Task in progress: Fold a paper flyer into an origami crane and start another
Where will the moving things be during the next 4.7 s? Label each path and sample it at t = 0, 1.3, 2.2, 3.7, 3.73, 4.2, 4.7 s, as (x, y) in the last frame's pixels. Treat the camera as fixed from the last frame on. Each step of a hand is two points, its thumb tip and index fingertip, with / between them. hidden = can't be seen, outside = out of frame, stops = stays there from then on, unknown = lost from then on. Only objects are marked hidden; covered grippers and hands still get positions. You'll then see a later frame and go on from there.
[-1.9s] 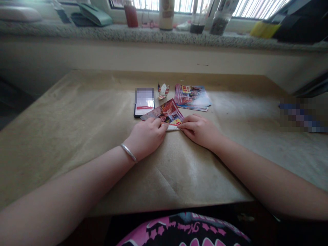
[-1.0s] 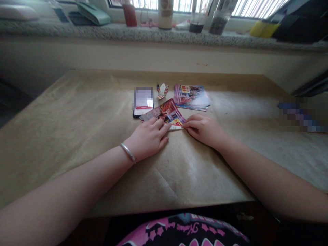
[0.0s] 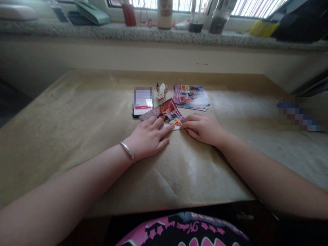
right hand: (187, 129)/(181, 130) (200, 126)/(194, 130) (192, 129)/(183, 129) (194, 130)/(184, 131) (192, 130)/(183, 131) (188, 131)/(178, 131) (187, 130)/(178, 131)

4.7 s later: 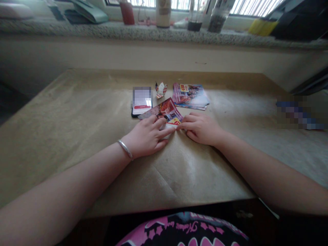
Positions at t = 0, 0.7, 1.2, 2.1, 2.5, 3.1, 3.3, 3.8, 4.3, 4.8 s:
left hand: (168, 141)/(176, 129) (164, 139)/(171, 131) (159, 137)/(167, 132) (151, 137)/(159, 137) (148, 135)/(156, 138) (145, 134)/(147, 138) (157, 137)/(164, 132) (154, 135)/(161, 136) (146, 133)/(155, 137) (145, 133)/(152, 137)

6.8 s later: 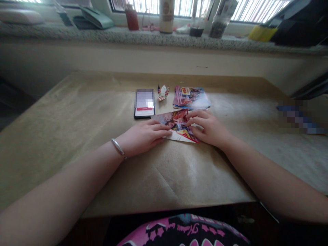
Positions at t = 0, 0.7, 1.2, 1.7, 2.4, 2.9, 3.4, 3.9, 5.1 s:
partly folded colorful paper flyer: (174, 126) (179, 130) (180, 126) (183, 120) (183, 120) (183, 119) (187, 124) stops
left hand: (164, 139)/(172, 134) (164, 142)/(170, 135) (165, 141)/(174, 131) (165, 142)/(172, 136) (164, 139)/(169, 129) (165, 141)/(170, 128) (166, 142)/(171, 128) (166, 142)/(173, 130) (169, 144)/(175, 133)
right hand: (192, 127)/(187, 128) (192, 122)/(188, 122) (195, 119)/(190, 120) (195, 120)/(188, 118) (186, 131)/(182, 126) (187, 128)/(187, 131) (192, 125)/(198, 131) (193, 122)/(196, 125) (191, 121)/(189, 117)

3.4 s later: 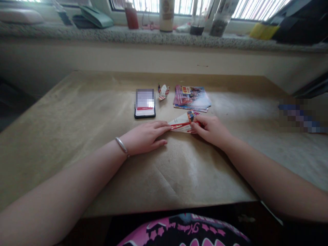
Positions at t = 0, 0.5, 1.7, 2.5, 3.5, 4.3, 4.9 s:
left hand: (166, 141)/(171, 127) (166, 141)/(174, 129) (169, 143)/(176, 132) (168, 139)/(174, 133) (164, 139)/(175, 133) (163, 137)/(173, 135) (160, 138)/(170, 137)
right hand: (192, 125)/(199, 130) (193, 121)/(197, 124) (192, 120)/(190, 116) (177, 128)/(180, 129) stops

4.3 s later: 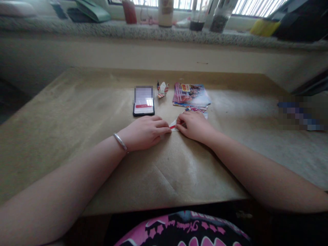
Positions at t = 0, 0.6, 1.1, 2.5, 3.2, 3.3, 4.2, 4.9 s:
left hand: (162, 135)/(172, 132) (158, 136)/(169, 134) (155, 136)/(166, 135) (167, 138)/(173, 131) (166, 136)/(171, 133) stops
right hand: (176, 125)/(178, 126) (177, 126)/(179, 126) (178, 126)/(179, 126) (181, 128)/(179, 127) (178, 130)/(173, 132) (178, 131)/(172, 133) (183, 131)/(177, 132) (192, 128)/(184, 130)

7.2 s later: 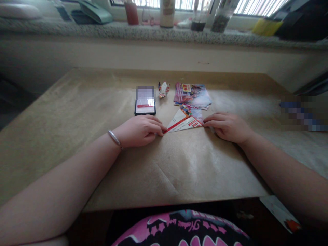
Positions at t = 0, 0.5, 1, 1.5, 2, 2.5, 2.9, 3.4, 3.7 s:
partly folded colorful paper flyer: (186, 119) (185, 121) (177, 122) (174, 123) (175, 122) (177, 124) stops
left hand: (154, 133)/(163, 138) (155, 134)/(161, 140) (162, 138)/(169, 131) (166, 138)/(170, 130) (164, 137)/(174, 131) (170, 135)/(178, 130) (174, 125)/(177, 122) (179, 119)/(180, 108) (177, 122)/(176, 117)
right hand: (214, 127)/(203, 128) (205, 123)/(203, 123) (186, 124)/(188, 120) (183, 122)/(181, 117) (193, 113)/(190, 119) (188, 129)/(185, 125) (186, 130)/(181, 121) stops

